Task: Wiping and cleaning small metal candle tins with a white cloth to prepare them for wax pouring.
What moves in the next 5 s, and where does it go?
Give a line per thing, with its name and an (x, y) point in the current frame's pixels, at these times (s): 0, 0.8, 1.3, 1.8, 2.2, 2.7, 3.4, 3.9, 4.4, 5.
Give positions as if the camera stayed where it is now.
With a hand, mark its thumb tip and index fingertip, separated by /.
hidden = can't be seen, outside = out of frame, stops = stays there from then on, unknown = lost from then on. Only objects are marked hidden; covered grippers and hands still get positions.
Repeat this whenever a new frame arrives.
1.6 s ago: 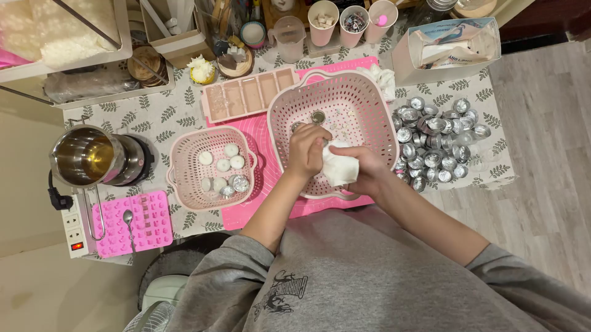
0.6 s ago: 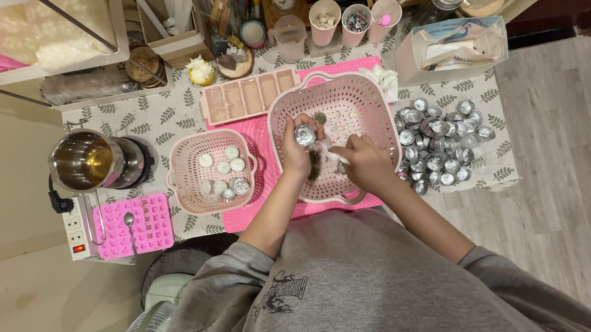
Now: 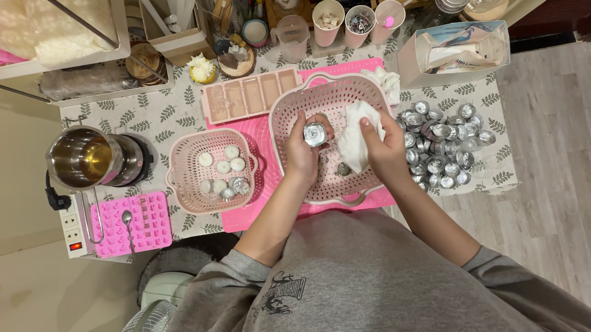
small silver candle tin: (315, 135) (328, 139) (329, 135) (325, 136) (321, 137) (316, 138) (331, 145) (336, 145) (332, 139) (331, 128)
white wiping cloth: (356, 135) (336, 150) (336, 144) (333, 160) (339, 159) (366, 134) (344, 136) (345, 138) (342, 133) (337, 133)
left hand: (298, 111)/(326, 131) (316, 119)/(331, 136) (317, 115)/(330, 129) (312, 122)/(320, 131) (309, 134)/(323, 130) (293, 114)/(327, 129) (316, 117)/(335, 123) (330, 120)/(343, 127) (336, 145)/(324, 140) (326, 124)/(321, 126)
right hand: (363, 121)/(356, 118) (336, 154)/(327, 143) (334, 148)/(332, 136) (328, 148)/(322, 154) (340, 142)/(327, 145) (378, 125)/(367, 124) (365, 126)/(343, 126) (345, 137)/(354, 129) (344, 137)/(348, 136) (338, 131)/(340, 139)

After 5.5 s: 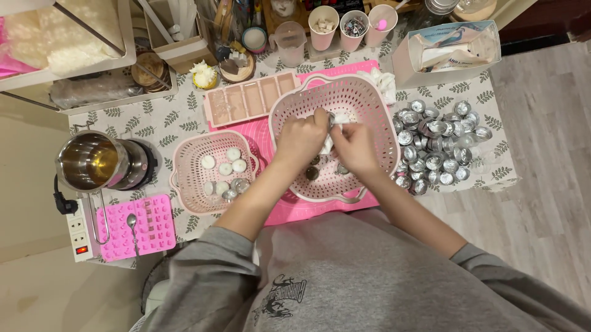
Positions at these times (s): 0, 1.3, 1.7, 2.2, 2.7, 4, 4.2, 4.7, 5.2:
small silver candle tin: (330, 121) (325, 119) (328, 137) (327, 139) (326, 120) (326, 138) (328, 130) (335, 131) (342, 131)
white wiping cloth: (333, 134) (327, 134) (338, 151) (333, 151) (329, 137) (365, 125) (368, 130) (383, 125) (394, 128)
left hand: (321, 124)/(317, 124) (319, 120)/(311, 124) (317, 137)/(315, 135) (320, 131)/(313, 129) (322, 117)/(312, 125) (339, 142)/(334, 124) (334, 135)/(332, 116) (315, 137)/(315, 138) (354, 143)/(351, 124)
right hand: (333, 128)/(331, 143) (329, 128)/(329, 144) (336, 141)/(347, 144) (332, 143)/(343, 150) (329, 132)/(332, 142) (367, 139)/(370, 138) (368, 134)/(380, 135) (380, 128)/(386, 123) (390, 133)/(384, 117)

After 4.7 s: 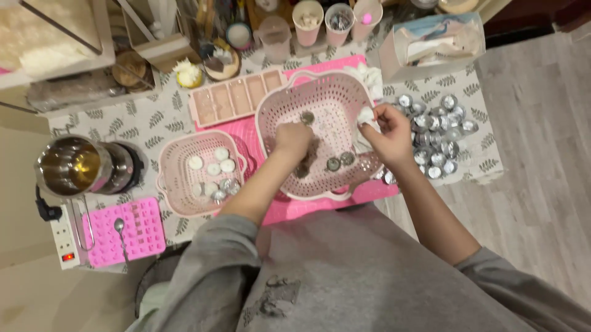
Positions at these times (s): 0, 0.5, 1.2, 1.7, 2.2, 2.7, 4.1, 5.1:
small silver candle tin: (315, 131) (322, 131) (319, 149) (327, 164) (328, 155) (331, 177) (315, 154) (288, 151)
white wiping cloth: (366, 124) (372, 127) (328, 142) (338, 162) (329, 151) hidden (356, 115) (355, 151)
left hand: (301, 136)/(301, 137) (335, 143)/(332, 124) (324, 155)/(321, 140) (333, 185)/(329, 164) (331, 161)/(331, 143) (327, 197)/(329, 187) (341, 167)/(333, 150) (317, 157)/(306, 146)
right hand: (363, 126)/(369, 121) (369, 132)/(362, 117) (328, 158)/(315, 150) (347, 177)/(327, 172) (334, 168)/(322, 158) (354, 185)/(355, 176) (363, 116)/(367, 97) (359, 143)/(359, 127)

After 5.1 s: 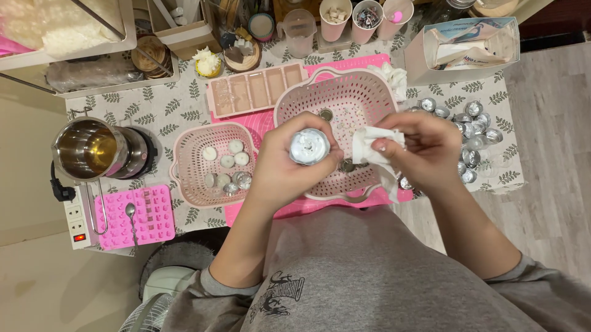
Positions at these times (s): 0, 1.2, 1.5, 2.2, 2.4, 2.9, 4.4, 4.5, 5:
small silver candle tin: (309, 147) (335, 151) (334, 152) (325, 146) (326, 142) (344, 155) (342, 152) (340, 154) (382, 141)
white wiping cloth: (377, 150) (357, 180) (353, 177) (374, 146) (390, 139) (376, 128) (377, 147) (368, 158) (370, 160)
left hand: (339, 155)/(328, 142) (348, 168)/(336, 150) (334, 155)/(333, 141) (329, 152)/(331, 130) (337, 158)/(325, 125) (362, 181)/(359, 141) (335, 168)/(343, 115) (331, 166)/(343, 114) (349, 163)/(346, 127)
right hand: (381, 143)/(383, 126) (357, 164)/(337, 145) (352, 159)/(336, 155) (361, 138)/(348, 154) (372, 127)/(366, 139) (387, 111)/(389, 97) (396, 118)/(371, 134) (371, 143)/(360, 133) (373, 140)/(368, 123)

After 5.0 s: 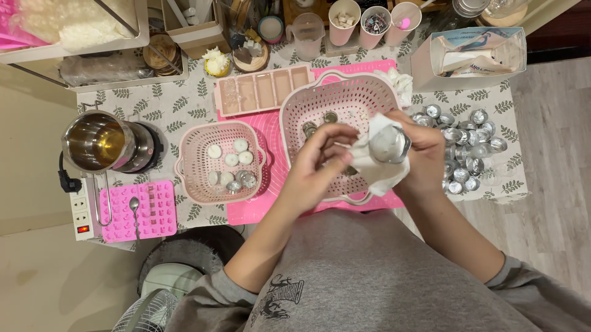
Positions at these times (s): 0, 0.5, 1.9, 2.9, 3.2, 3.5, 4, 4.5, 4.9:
small silver candle tin: (390, 145) (388, 144) hidden (357, 121) (353, 113) (349, 123) (347, 119) (353, 124) (364, 125)
white wiping cloth: (378, 163) (384, 162) (357, 144) (359, 131) (355, 131) (351, 136) (349, 134) (356, 132) (351, 131)
left hand: (356, 165)/(355, 129) (360, 164)/(361, 158) (338, 129)/(337, 125) (341, 130)/(339, 113) (339, 124)/(335, 120) (330, 131)/(327, 129) (338, 123)/(330, 124) (348, 130)/(336, 133) (339, 136)/(335, 135)
right hand: (381, 144)/(377, 127) (375, 145)/(373, 135) (364, 122)/(372, 119) (363, 121)/(370, 121) (364, 112)/(370, 109) (357, 122)/(361, 119) (356, 121)/(361, 118) (364, 123)/(369, 120) (358, 134)/(358, 127)

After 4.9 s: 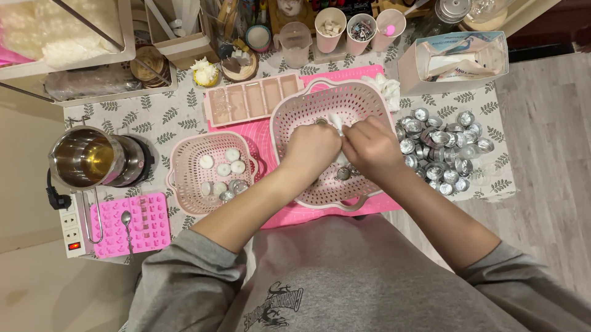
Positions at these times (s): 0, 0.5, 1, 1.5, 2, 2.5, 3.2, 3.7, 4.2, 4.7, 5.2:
small silver candle tin: (351, 129) (364, 130) (365, 136) hidden hidden hidden (361, 120) (350, 118) (336, 126) (368, 110) (415, 124)
white wiping cloth: (339, 136) (347, 142) (362, 147) (361, 145) (338, 152) (330, 141) (312, 147) (343, 150) (338, 145) (330, 151) (318, 164)
left hand: (328, 141)/(324, 139) (316, 131)/(321, 127) (343, 156)/(341, 130) (341, 153)/(338, 128) (320, 151)/(328, 142) (317, 142)/(328, 136) (295, 137)/(299, 133) (343, 138)/(341, 131) (338, 126)/(341, 120) (326, 143)/(321, 134) (309, 146)/(312, 143)
right hand: (345, 138)/(346, 132) (365, 128)/(362, 122) (354, 140)/(359, 121) (351, 142)/(360, 132) (356, 144)/(341, 122) (360, 133)/(352, 123) (379, 116)/(382, 117) (367, 119)/(368, 119) (354, 126)/(353, 123) (381, 116)/(383, 117) (427, 129)/(432, 129)

